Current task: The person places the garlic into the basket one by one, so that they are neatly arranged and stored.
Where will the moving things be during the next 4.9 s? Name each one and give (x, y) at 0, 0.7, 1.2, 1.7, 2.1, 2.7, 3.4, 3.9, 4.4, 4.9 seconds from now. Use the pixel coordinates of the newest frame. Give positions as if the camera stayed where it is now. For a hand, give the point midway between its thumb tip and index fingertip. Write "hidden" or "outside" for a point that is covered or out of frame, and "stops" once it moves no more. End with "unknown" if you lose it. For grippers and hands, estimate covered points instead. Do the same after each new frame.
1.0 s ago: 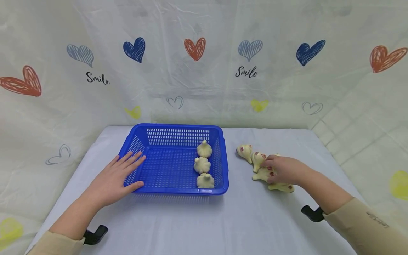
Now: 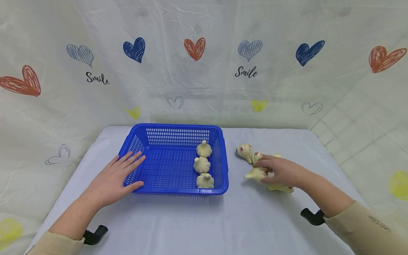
white garlic bulb with purple streaks: (259, 174) (244, 181) (242, 182) (241, 181) (241, 181) (243, 179) (244, 157) (226, 139) (194, 134) (183, 142)
right hand: (264, 176) (250, 180) (252, 180) (251, 175) (245, 175) (247, 173) (253, 151) (234, 132) (200, 128) (186, 135)

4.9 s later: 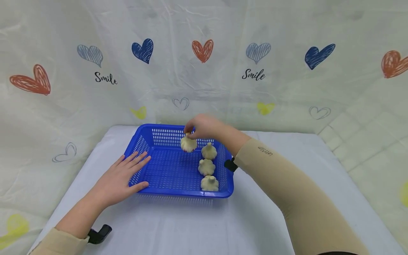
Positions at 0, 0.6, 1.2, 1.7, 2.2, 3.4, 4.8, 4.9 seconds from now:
white garlic bulb with purple streaks: (189, 143) (192, 151) stops
right hand: (192, 137) (194, 145) (196, 144) (199, 144) (196, 145) (221, 140) (289, 183) (291, 186)

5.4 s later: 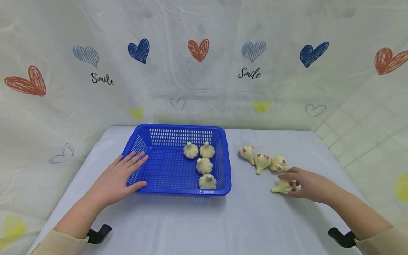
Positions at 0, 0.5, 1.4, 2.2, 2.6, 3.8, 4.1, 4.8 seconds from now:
white garlic bulb with purple streaks: (286, 186) (284, 185) (259, 182) (251, 182) (255, 183) (254, 181) (255, 181) (253, 164)
right hand: (289, 189) (288, 188) (264, 182) (258, 182) (263, 184) (260, 172) (260, 172) (260, 155)

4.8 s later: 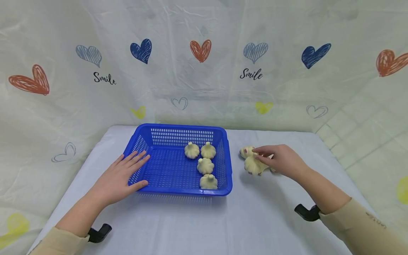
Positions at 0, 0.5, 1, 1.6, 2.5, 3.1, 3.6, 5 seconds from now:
white garlic bulb with purple streaks: (254, 164) (240, 151) (212, 147) (189, 152) (188, 163) stops
right hand: (261, 156) (247, 143) (218, 139) (192, 149) (190, 160) (193, 161) (196, 161) (197, 154)

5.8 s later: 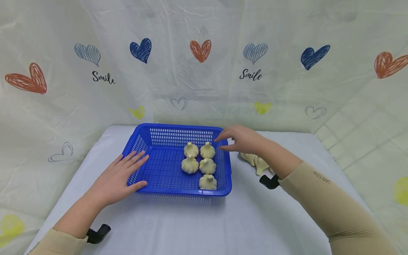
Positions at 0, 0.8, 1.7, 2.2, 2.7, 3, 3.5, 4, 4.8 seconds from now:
white garlic bulb with purple streaks: hidden (278, 165) (278, 165) (278, 165) (279, 166) (281, 165) (272, 176) (258, 184) (249, 182)
right hand: (223, 147) (273, 160) (284, 164) (283, 165) (283, 166) (285, 166) (274, 177) (259, 187) (253, 183)

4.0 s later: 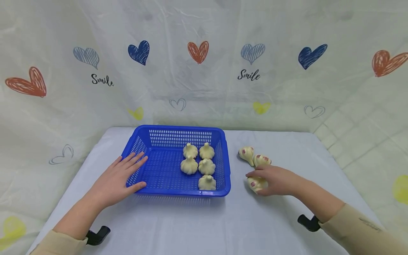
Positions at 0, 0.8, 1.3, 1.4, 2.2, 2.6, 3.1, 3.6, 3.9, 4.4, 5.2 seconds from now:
white garlic bulb with purple streaks: (257, 183) (248, 182) (249, 182) (249, 182) (247, 181) (247, 181) (248, 181) (250, 178) (251, 171) (244, 158) (204, 158)
right hand: (258, 186) (252, 183) (261, 175) (261, 175) (257, 173) (256, 171) (255, 171) (258, 169) (259, 162) (254, 150) (212, 151)

